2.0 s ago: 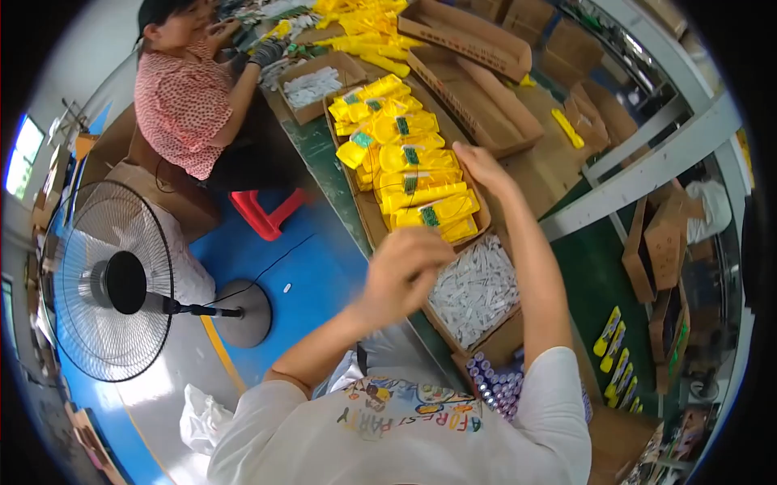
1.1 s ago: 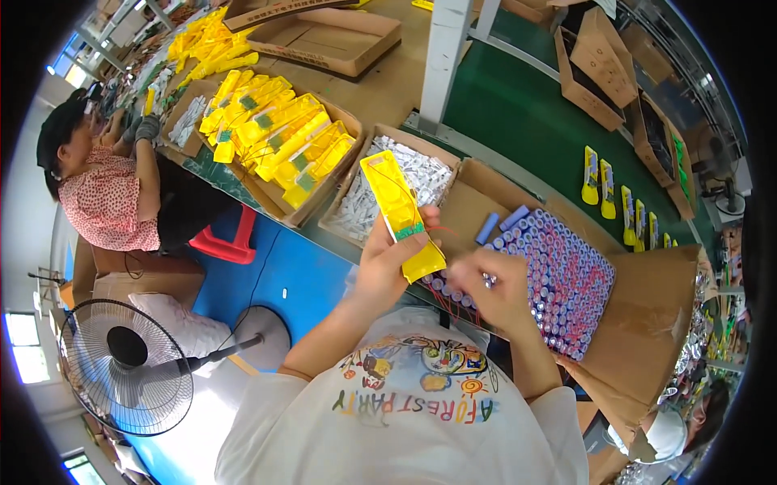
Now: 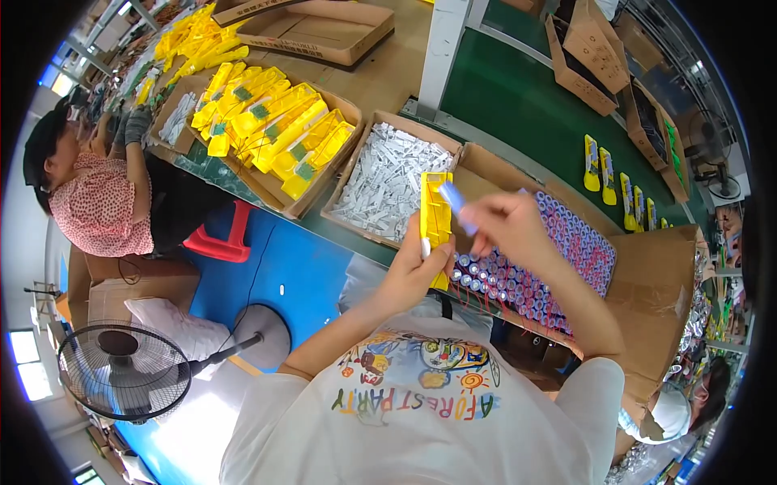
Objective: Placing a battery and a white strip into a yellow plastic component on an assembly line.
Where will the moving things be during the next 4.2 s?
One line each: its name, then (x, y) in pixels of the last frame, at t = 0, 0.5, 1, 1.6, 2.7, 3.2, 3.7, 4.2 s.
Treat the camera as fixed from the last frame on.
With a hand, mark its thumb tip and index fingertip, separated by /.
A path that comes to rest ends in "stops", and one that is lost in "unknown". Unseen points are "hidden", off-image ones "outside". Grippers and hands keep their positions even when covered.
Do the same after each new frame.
yellow plastic housing: (436, 228) (360, 211) (362, 224) (387, 216) (577, 149) stops
yellow plastic housing: hidden hidden hidden hidden (259, 138) (425, 210) (422, 212) (405, 209)
purple cylindrical battery: (458, 206) (354, 194) (355, 207) (389, 202) (580, 141) stops
left hand: (447, 247)/(445, 217) (372, 223)/(366, 200) (361, 232)/(367, 205) (395, 223)/(381, 191) (270, 162)/(259, 148) (447, 246)/(430, 190) (445, 253)/(426, 198) (435, 238)/(410, 192)
right hand: (465, 209)/(466, 220) (384, 165)/(389, 157) (391, 184)/(383, 180) (400, 184)/(400, 168) (586, 133)/(579, 125) (470, 215)/(463, 205) (448, 240)/(455, 234) (464, 219)/(463, 215)

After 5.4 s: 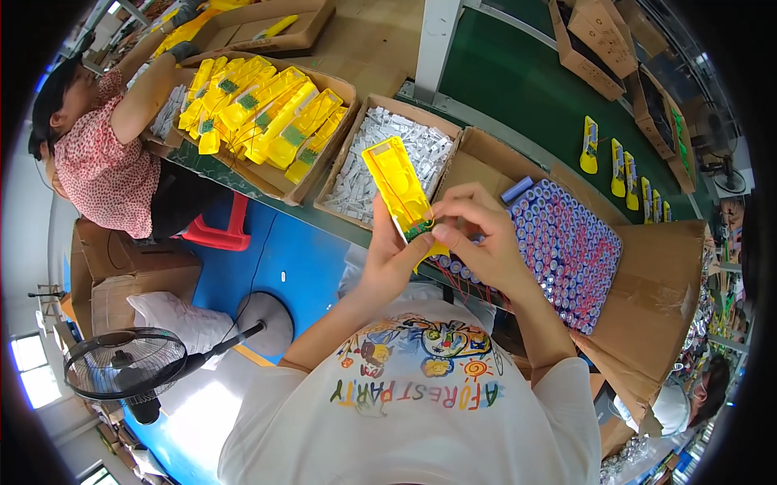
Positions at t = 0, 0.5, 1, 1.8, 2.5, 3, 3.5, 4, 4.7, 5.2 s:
yellow plastic housing: (404, 200) (390, 199) (436, 210) (402, 208) (408, 238) (330, 229) (402, 218) (584, 138) (576, 139) (576, 139)
yellow plastic housing: hidden hidden hidden (305, 128) (305, 128) (305, 128) (305, 128) (287, 111) (412, 169) (423, 179)
purple cylindrical battery: (592, 137) (592, 137) (592, 137) (592, 137) (592, 137) (592, 137) (592, 137) (585, 129) (574, 125) (574, 125)
purple cylindrical battery: hidden hidden hidden hidden (410, 211) (325, 212) (407, 204) (586, 130) (579, 131) (579, 131)
left hand: (428, 237)/(401, 179) (424, 230)/(393, 174) (433, 236)/(433, 193) (413, 227)/(410, 202) (415, 258)/(412, 215) (341, 232)/(344, 196) (415, 223)/(415, 203) (299, 134)/(299, 112) (432, 199)/(415, 153) (442, 222)/(422, 170)
right hand: (440, 232)/(435, 218) (459, 209)/(457, 205) (450, 220)/(458, 213) (463, 225)/(470, 211) (420, 252)/(398, 231) (398, 176)/(395, 171) (416, 163)/(417, 138) (587, 108)/(583, 102) (446, 186)/(439, 165) (440, 199)/(446, 191)

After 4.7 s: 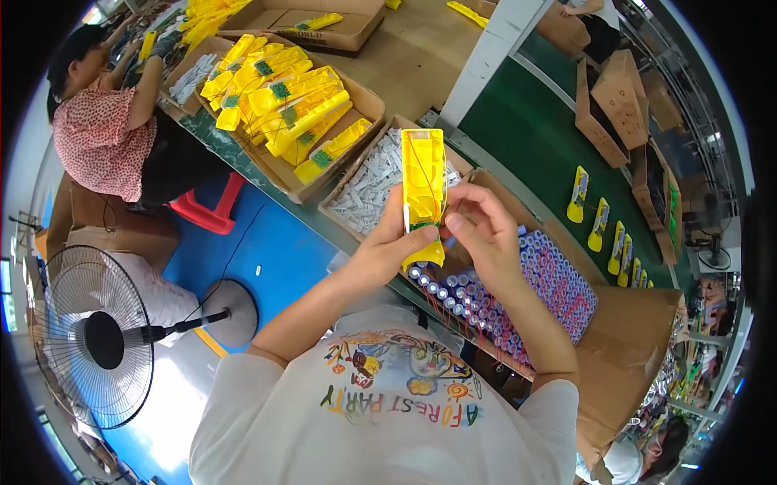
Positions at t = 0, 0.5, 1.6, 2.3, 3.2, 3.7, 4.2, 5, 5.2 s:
yellow plastic housing: (422, 198) (430, 209) (418, 228) (414, 229) (372, 229) (388, 232) (401, 227) (578, 193) (578, 193)
yellow plastic housing: (333, 150) (333, 150) (333, 150) (333, 150) (333, 150) (333, 150) (333, 150) (378, 167) (393, 198)
purple cylindrical battery: hidden hidden (444, 251) (438, 227) (368, 211) (388, 211) (405, 214) (581, 185) (581, 185)
left hand: (436, 229)/(429, 183) (440, 253)/(431, 201) (425, 245)/(429, 221) (420, 251)/(423, 216) (383, 240)/(379, 207) (388, 235)/(395, 212) (408, 233)/(411, 220) (379, 164)/(380, 142) (399, 210)/(398, 173)
right hand: (452, 220)/(449, 199) (443, 231)/(450, 225) (453, 244)/(452, 235) (440, 242)/(441, 254) (413, 180)/(408, 172) (421, 177)/(423, 158) (425, 180)/(428, 175) (498, 193)/(494, 154) (429, 245)/(424, 217)

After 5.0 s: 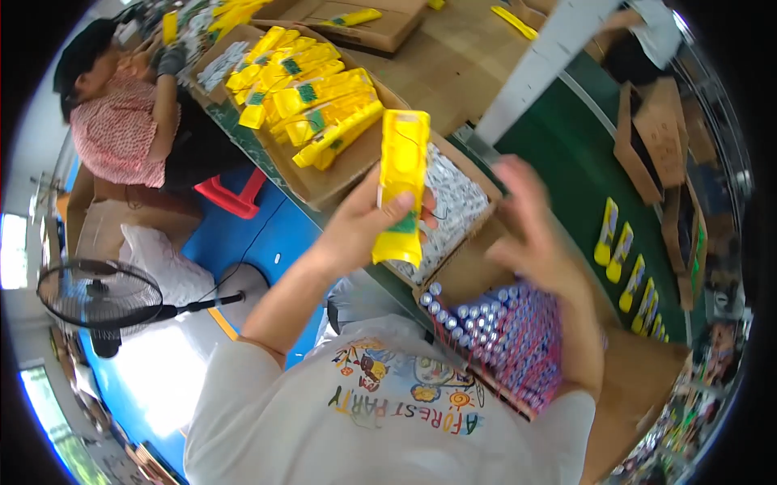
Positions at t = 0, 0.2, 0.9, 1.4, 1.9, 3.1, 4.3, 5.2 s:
yellow plastic housing: (401, 188) (413, 221) (436, 253) (445, 256) (459, 262) (464, 275) (423, 257) (600, 256)
yellow plastic housing: hidden (352, 156) (352, 156) (352, 156) (352, 156) (352, 156) (352, 156) (352, 129)
purple cylindrical battery: hidden hidden (535, 272) (535, 272) (535, 272) (474, 260) (416, 246) hidden
left hand: (402, 186)/(407, 158) (418, 236)/(424, 194) (430, 271)/(444, 231) (433, 271)/(453, 239) (445, 282)/(458, 244) (468, 293)/(475, 248) (420, 266)/(430, 247) (330, 157)/(334, 128)
right hand: (526, 228)/(528, 185) (444, 276)/(444, 244) (454, 264)/(459, 266) (451, 278)/(465, 273) (467, 275)/(474, 272) (490, 281)/(479, 245) (452, 229)/(455, 210) (614, 184)/(617, 172)

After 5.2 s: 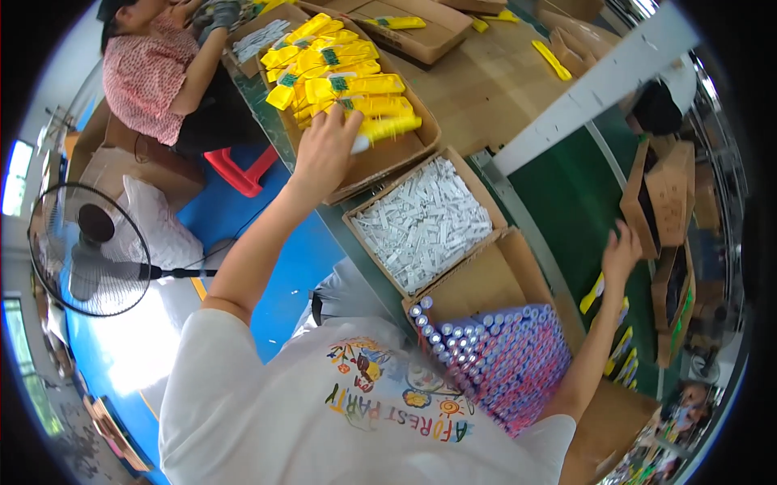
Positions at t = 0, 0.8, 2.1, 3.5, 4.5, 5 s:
yellow plastic housing: (376, 131) (433, 254) (346, 233) (410, 264) (591, 303) (591, 303)
yellow plastic housing: hidden (363, 164) (363, 164) (363, 164) (410, 209) (440, 255)
purple cylindrical battery: hidden hidden (345, 213) (420, 252) (596, 297) (596, 297)
small white strip: hidden hidden (416, 227) (435, 220) hidden hidden
left hand: (349, 153)/(360, 126) (427, 264)/(436, 227) (352, 240)/(362, 211) (414, 263)/(428, 246) (432, 230)/(436, 193) (428, 263)/(446, 243)
right hand: (614, 232)/(619, 221) (432, 285)/(437, 285) (414, 238)/(415, 223) (444, 229)/(452, 243) (450, 279)/(431, 264) (450, 270)/(457, 270)

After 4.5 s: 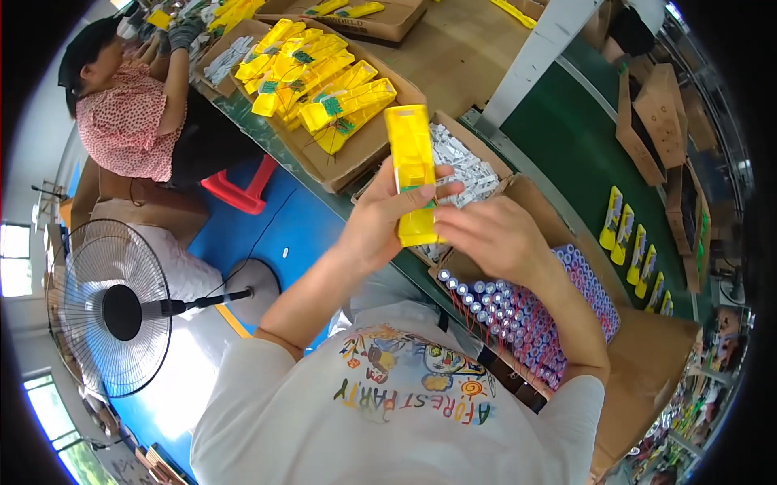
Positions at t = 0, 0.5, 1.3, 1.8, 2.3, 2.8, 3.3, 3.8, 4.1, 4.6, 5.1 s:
yellow plastic housing: (413, 176) (452, 215) (432, 253) (388, 218) (369, 217) (390, 230) (468, 240) (448, 270) (425, 264) (432, 266) (415, 235)
purple cylindrical battery: hidden hidden (467, 253) (390, 198) (369, 197) (394, 212) (474, 232) (453, 263) (432, 253) (441, 255) (420, 216)
left hand: (438, 191)/(434, 157) (442, 225)/(455, 205) (438, 269)/(447, 247) (394, 229)/(398, 198) (365, 220)/(381, 194) (395, 227)/(401, 213) (470, 255)/(478, 234) (448, 284)/(462, 265) (428, 273)/(441, 255) (437, 276)/(445, 260) (422, 232)/(426, 222)
right hand: (467, 237)/(445, 224) (465, 226)/(472, 225) (465, 287)/(465, 265) (436, 227)/(420, 192) (407, 201)/(403, 198) (423, 162)/(418, 153) (451, 191)/(460, 191) (410, 203)/(412, 196) (430, 201)/(431, 196) (425, 187)/(420, 179) (441, 195)/(452, 198)

